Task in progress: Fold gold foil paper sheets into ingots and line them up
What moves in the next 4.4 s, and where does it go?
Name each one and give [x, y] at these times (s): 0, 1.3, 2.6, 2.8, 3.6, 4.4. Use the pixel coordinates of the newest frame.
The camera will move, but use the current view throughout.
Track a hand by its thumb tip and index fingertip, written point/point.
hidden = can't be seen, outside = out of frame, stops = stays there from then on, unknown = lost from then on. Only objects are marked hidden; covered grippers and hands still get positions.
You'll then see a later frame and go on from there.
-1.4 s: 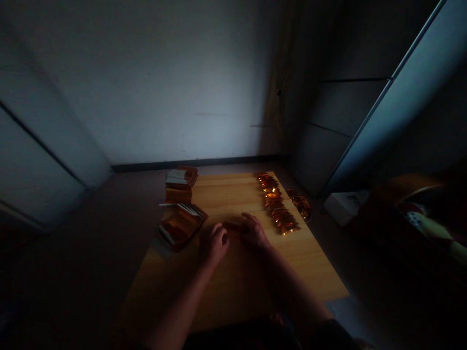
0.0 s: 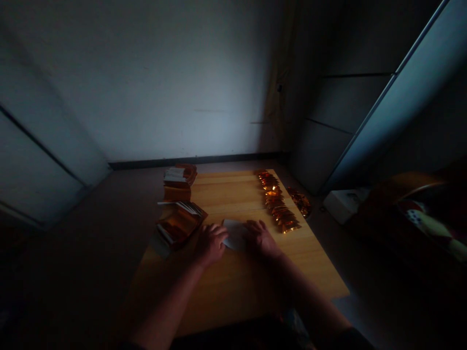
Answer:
left hand: [220, 243]/[230, 238] [230, 242]/[235, 238] [228, 244]/[232, 234] stops
right hand: [245, 240]/[240, 238] [241, 230]/[239, 232] [240, 241]/[237, 233] [245, 243]/[242, 235] [243, 252]/[239, 240] [230, 230]/[229, 231]

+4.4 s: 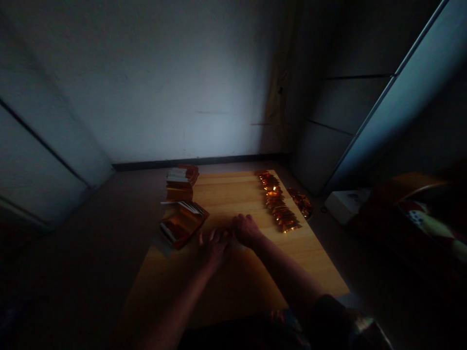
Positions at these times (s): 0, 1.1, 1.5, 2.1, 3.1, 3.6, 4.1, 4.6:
gold foil paper sheet: [233, 238] [236, 234] [238, 232] [237, 230] stops
left hand: [228, 244]/[233, 234] [231, 238]/[232, 227] [232, 238]/[237, 235] [234, 236]/[236, 235] [228, 242]/[235, 240] stops
right hand: [232, 230]/[230, 231] [245, 236]/[240, 233] [243, 237]/[240, 233] [243, 238]/[240, 230] [240, 228]/[241, 229] [241, 230]/[240, 229] [246, 229]/[242, 228] [237, 228]/[240, 227]

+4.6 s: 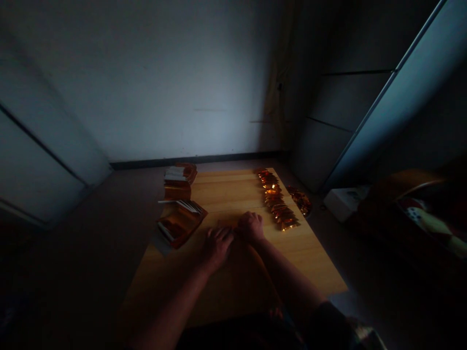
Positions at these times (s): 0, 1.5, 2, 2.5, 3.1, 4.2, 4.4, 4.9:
left hand: [227, 243]/[236, 236] [226, 231]/[227, 229] [231, 237]/[232, 235] [230, 232]/[230, 237] [228, 233]/[231, 232] [224, 242]/[233, 237] stops
right hand: [236, 227]/[239, 226] [235, 237]/[233, 236] [238, 235]/[234, 232] [239, 233]/[235, 231] [235, 232]/[234, 232] [235, 226]/[235, 224] stops

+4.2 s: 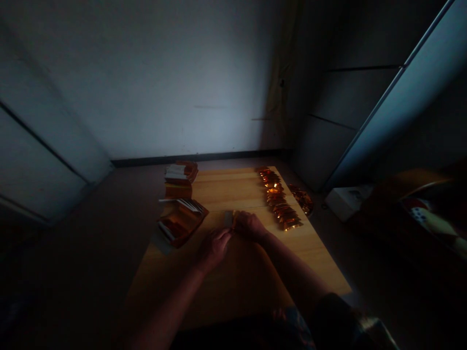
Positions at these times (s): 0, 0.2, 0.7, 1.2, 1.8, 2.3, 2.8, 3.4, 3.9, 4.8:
left hand: [225, 241]/[234, 235] [225, 240]/[235, 234] [226, 242]/[236, 234] [225, 244]/[236, 235] [226, 241]/[232, 237] [219, 230]/[222, 233] [219, 234]/[223, 236] [225, 236]/[230, 230] [227, 235]/[229, 232] [227, 232]/[231, 231]
right hand: [236, 225]/[236, 222] [235, 225]/[235, 221] [236, 225]/[236, 223] [241, 224]/[238, 224] [237, 221]/[234, 221] [232, 234]/[233, 233] [235, 233]/[233, 233] [240, 232]/[240, 232] stops

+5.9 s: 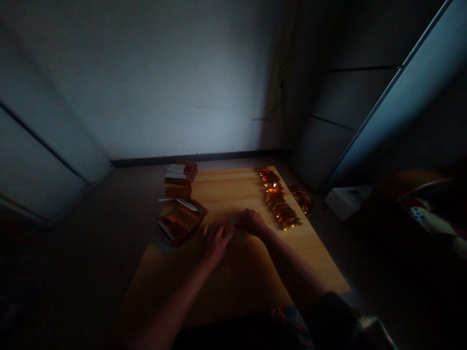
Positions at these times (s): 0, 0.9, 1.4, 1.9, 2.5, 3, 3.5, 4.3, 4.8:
left hand: [223, 238]/[233, 232] [223, 239]/[235, 230] [225, 238]/[235, 229] [225, 237]/[234, 231] [225, 230]/[229, 231] [224, 232]/[229, 232] [225, 232]/[232, 222] stops
right hand: [239, 222]/[241, 221] [239, 222]/[240, 221] [242, 221]/[241, 221] [242, 221]/[240, 222] [234, 243]/[232, 243] [236, 238]/[233, 234] [232, 235]/[229, 239] [233, 230]/[233, 229] [232, 230]/[234, 229]

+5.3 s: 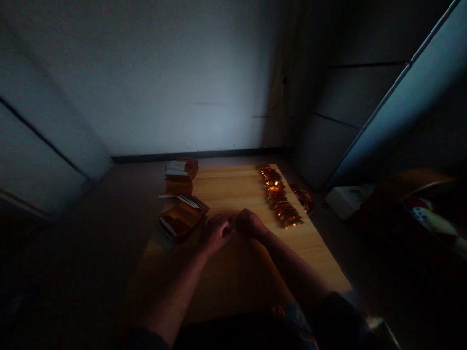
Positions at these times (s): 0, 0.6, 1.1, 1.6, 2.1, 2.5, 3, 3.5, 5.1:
left hand: [232, 232]/[230, 231] [231, 232]/[233, 224] [231, 228]/[232, 219] [226, 230]/[231, 225] [231, 226]/[233, 224] [231, 229]/[234, 224] [226, 222]/[230, 217] [226, 219]/[230, 214] [226, 219]/[231, 219]
right hand: [239, 225]/[238, 226] [239, 225]/[239, 225] [235, 228]/[233, 227] [244, 230]/[240, 227] [241, 227]/[241, 224] [243, 226]/[240, 225] [245, 219]/[243, 220] stops

